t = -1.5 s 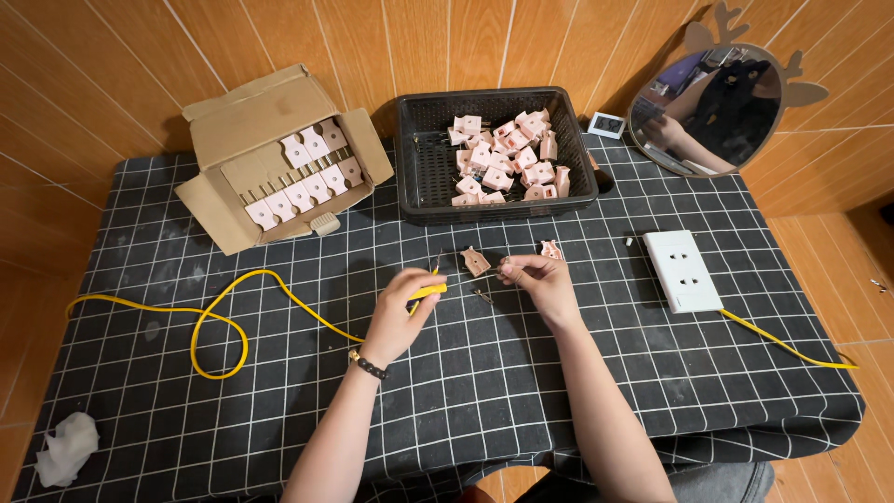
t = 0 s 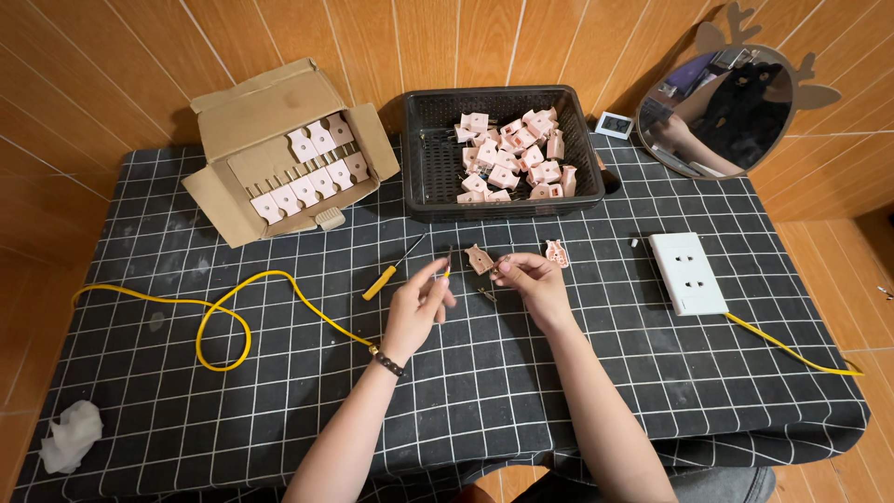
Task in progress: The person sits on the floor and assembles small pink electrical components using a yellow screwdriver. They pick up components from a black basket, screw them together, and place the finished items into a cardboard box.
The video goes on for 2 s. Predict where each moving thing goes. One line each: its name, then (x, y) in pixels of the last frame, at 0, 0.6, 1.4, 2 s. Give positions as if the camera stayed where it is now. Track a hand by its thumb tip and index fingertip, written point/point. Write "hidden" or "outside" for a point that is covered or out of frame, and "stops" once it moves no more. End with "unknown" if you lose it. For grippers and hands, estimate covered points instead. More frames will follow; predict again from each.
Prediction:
small metal plug pin: (494, 274) (485, 278) (475, 287) (472, 287)
left hand: (443, 281)/(446, 262) (442, 279)/(454, 271) (468, 300)/(465, 307) (468, 293)/(466, 302)
right hand: (500, 263)/(500, 258) (493, 269)/(491, 265) (480, 278)/(479, 273) (474, 285)/(475, 275)

